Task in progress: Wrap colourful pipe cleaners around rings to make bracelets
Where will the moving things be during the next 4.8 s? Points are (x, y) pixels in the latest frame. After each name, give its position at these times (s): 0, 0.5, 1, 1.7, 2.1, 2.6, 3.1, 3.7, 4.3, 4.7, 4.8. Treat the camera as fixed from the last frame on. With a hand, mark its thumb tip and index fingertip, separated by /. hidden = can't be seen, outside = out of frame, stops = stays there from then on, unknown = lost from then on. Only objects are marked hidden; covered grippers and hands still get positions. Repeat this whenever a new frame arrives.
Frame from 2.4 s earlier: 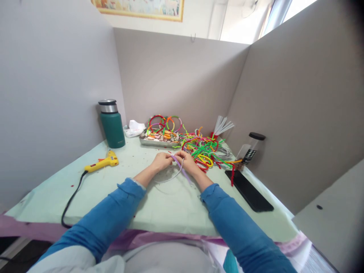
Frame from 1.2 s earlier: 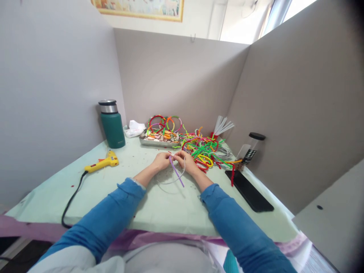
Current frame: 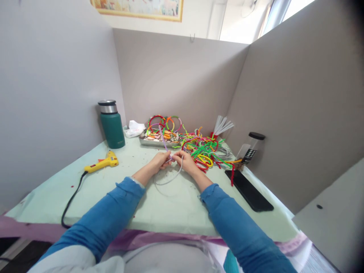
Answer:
light purple pipe cleaner: (164, 143) (162, 147) (162, 143) (165, 140) (165, 141) (167, 141) (169, 140) (171, 138) (168, 144) stops

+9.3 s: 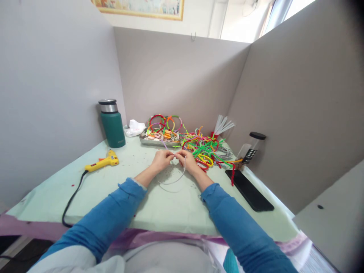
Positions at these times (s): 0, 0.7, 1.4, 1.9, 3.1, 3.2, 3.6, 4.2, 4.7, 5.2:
light purple pipe cleaner: (166, 147) (168, 148) (179, 149) (184, 147) (181, 152) (182, 151) (181, 144) (178, 143) (167, 145) (169, 147)
left hand: (174, 156)/(175, 158) (173, 154)/(174, 157) (177, 150)/(176, 153) (179, 152)/(178, 155) (175, 155)/(172, 159) (174, 156)/(173, 160) (175, 159)/(175, 163) (177, 162)/(174, 166) (174, 158)/(173, 166) (173, 159)/(173, 163)

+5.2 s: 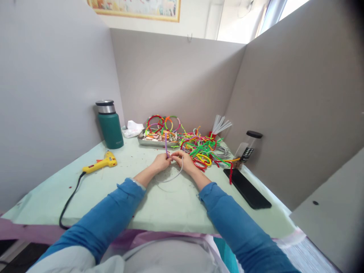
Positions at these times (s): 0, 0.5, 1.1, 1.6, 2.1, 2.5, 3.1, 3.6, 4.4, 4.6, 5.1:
light purple pipe cleaner: (167, 147) (164, 143) (165, 145) (165, 145) (167, 144) (167, 143) (176, 140) (168, 147) (169, 146) (166, 145) (168, 147)
left hand: (171, 159)/(171, 163) (172, 157)/(170, 163) (174, 155)/(171, 161) (174, 155)/(172, 160) (175, 156)/(172, 162) (175, 156)/(171, 161) (175, 153)/(173, 156) (173, 156)/(174, 154) (173, 156)/(172, 154) (173, 155)/(171, 153) (172, 155)/(173, 156)

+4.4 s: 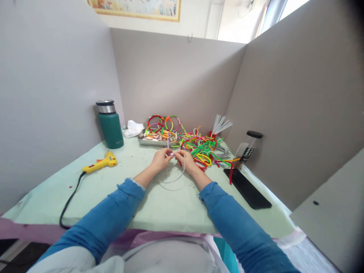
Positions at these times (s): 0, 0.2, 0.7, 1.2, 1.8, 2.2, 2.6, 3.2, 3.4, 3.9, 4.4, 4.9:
light purple pipe cleaner: (169, 146) (166, 145) (168, 147) (170, 148) (175, 151) (174, 154) (174, 156) (174, 156) (174, 157) stops
left hand: (173, 156)/(173, 154) (173, 155)/(171, 153) (173, 154)/(173, 156) (173, 154)/(171, 156) (173, 155)/(173, 157) (174, 157)/(173, 158) stops

